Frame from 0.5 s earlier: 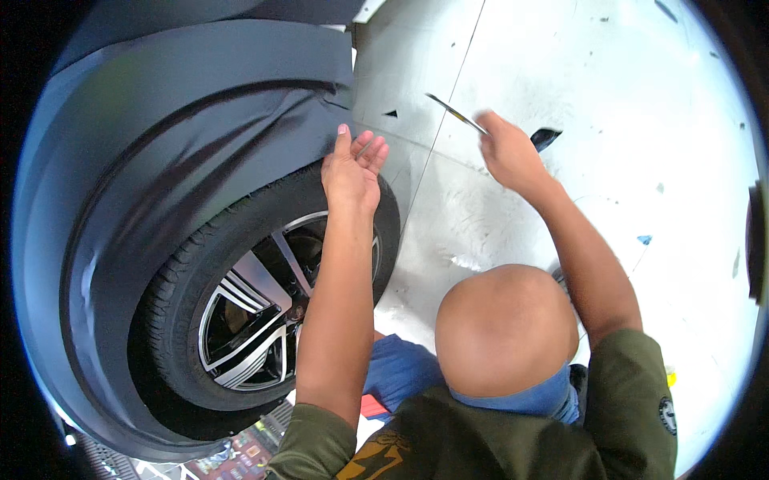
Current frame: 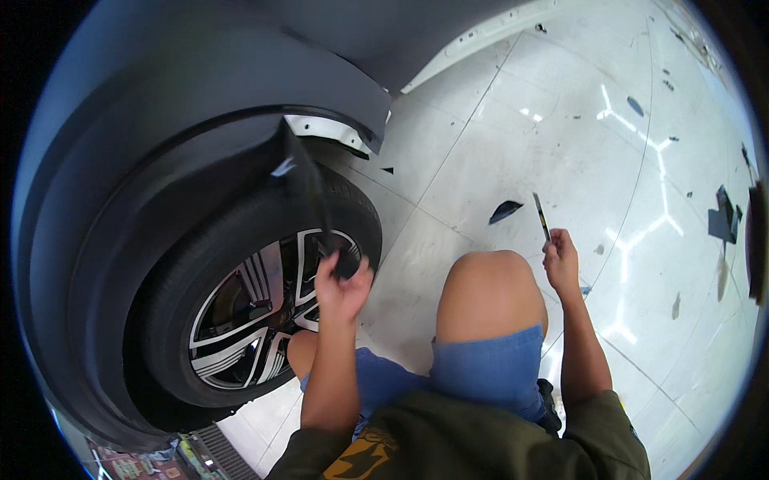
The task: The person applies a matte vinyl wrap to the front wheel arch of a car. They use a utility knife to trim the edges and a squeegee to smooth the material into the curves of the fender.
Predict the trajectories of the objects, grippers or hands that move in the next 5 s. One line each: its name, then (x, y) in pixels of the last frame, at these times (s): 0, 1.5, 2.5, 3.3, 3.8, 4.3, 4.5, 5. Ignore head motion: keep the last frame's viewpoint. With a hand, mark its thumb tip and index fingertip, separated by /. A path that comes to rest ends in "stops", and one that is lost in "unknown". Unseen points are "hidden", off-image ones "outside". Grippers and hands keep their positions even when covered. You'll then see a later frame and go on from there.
utility knife: (542, 221) (167, 263) (150, 304) (242, 373) (324, 331) (390, 234) (390, 215) (378, 195)
red squeegee with blue edge: (338, 418) (338, 418) (338, 418) (338, 418) (350, 405) (376, 404) (383, 406) (398, 448)
long dark vinyl offcut strip: (303, 180) (251, 360) (303, 402) (278, 433) stops
left hand: (331, 254)/(342, 254) (258, 404)/(261, 404) (306, 424)/(304, 423) (196, 434)/(195, 428) (376, 416)/(354, 402) (391, 418)/(361, 395) (391, 422)/(369, 401) (403, 457)/(366, 434)
right hand: (548, 245)/(546, 236) (194, 281)/(197, 270) (182, 319)/(181, 303) (254, 385)/(254, 375) (330, 341)/(335, 325) (390, 241)/(402, 255) (394, 226)/(401, 242) (380, 208)/(373, 218)

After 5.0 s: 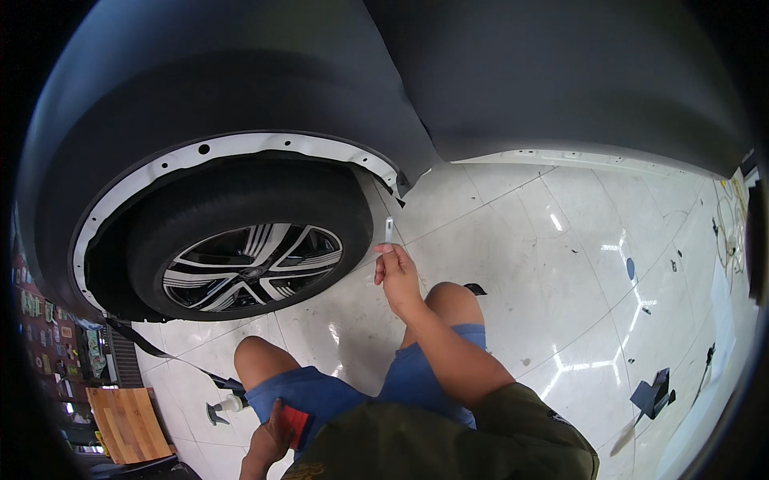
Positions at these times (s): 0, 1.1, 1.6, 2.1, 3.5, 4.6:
utility knife: (389, 235) (302, 339) (220, 410) (133, 404) (56, 357) (55, 340)
red squeegee with blue edge: (292, 425) (150, 441) hidden hidden hidden hidden
left hand: (293, 434)/(274, 402) (155, 444)/(142, 438) unknown
right hand: (385, 247)/(375, 249) (309, 343)/(309, 337) (219, 418)/(226, 407) (130, 413)/(138, 404) (54, 363)/(60, 361) (55, 353)/(55, 343)

